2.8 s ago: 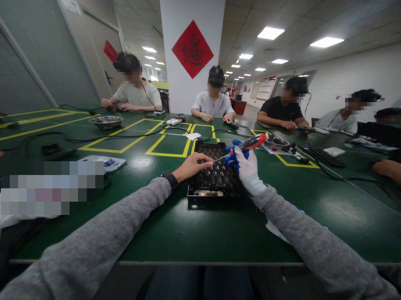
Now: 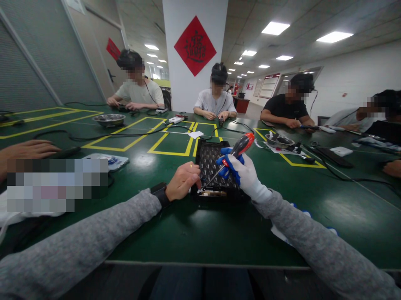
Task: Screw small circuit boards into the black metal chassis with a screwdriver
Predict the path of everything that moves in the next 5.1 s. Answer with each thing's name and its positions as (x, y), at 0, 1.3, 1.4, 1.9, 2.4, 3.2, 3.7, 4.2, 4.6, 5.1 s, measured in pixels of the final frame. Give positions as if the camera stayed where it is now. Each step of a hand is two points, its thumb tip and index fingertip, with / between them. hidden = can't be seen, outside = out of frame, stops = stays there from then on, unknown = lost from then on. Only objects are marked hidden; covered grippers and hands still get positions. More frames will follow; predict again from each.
red and black screwdriver: (232, 157) (233, 157) (233, 157) (234, 157) (236, 155) (227, 146) (228, 153) (222, 150) (228, 151) (227, 151)
left hand: (197, 175)/(200, 191) (200, 178)/(202, 192) (200, 178)/(202, 192) (201, 177)/(201, 192) (201, 176)/(204, 191) (212, 176)/(210, 178) (209, 178)/(209, 182) (211, 182)/(212, 184) (210, 178)/(212, 183) (212, 182)/(211, 180)
right hand: (229, 154)/(224, 152) (229, 154)/(224, 152) (229, 154)/(224, 152) (230, 153)/(225, 151) (237, 148)/(230, 147) (226, 143)/(217, 142) (226, 150)/(217, 150) stops

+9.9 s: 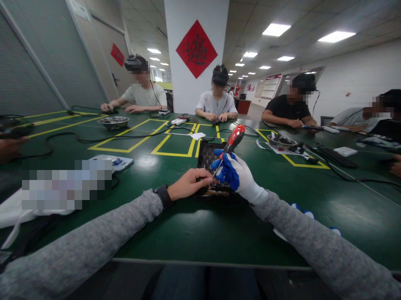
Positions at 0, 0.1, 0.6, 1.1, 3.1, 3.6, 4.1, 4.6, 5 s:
red and black screwdriver: (227, 152) (227, 152) (227, 151) (239, 150) hidden (242, 151) stops
left hand: (214, 181)/(214, 184) (214, 183)/(214, 182) (214, 183)/(214, 182) (207, 169)/(209, 171) (212, 164)/(222, 183) (214, 166)/(223, 185) stops
right hand: (226, 153)/(218, 151) (227, 153)/(218, 151) (227, 154)/(219, 150) (238, 150)/(235, 145) unknown

